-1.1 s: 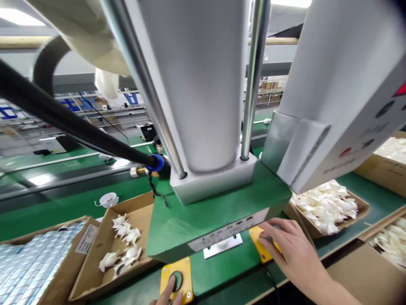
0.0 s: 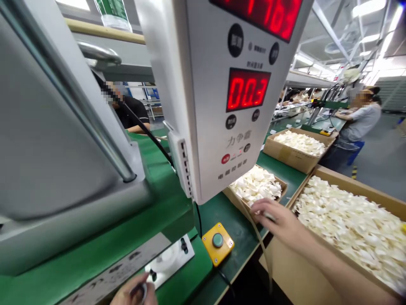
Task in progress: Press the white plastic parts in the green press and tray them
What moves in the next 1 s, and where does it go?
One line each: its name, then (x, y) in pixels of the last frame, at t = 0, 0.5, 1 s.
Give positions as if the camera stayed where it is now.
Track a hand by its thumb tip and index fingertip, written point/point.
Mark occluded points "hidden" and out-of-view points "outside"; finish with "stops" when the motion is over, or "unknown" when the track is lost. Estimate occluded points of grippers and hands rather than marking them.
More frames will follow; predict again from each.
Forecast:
white plastic part: (168, 257) (174, 265) (182, 275)
right hand: (257, 221)/(250, 219) (268, 209)/(266, 209) (186, 255)/(189, 263)

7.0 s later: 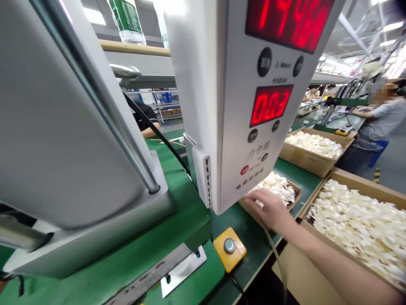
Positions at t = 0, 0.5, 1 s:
right hand: (247, 202)/(245, 202) (253, 189)/(255, 185) (185, 274)/(189, 276)

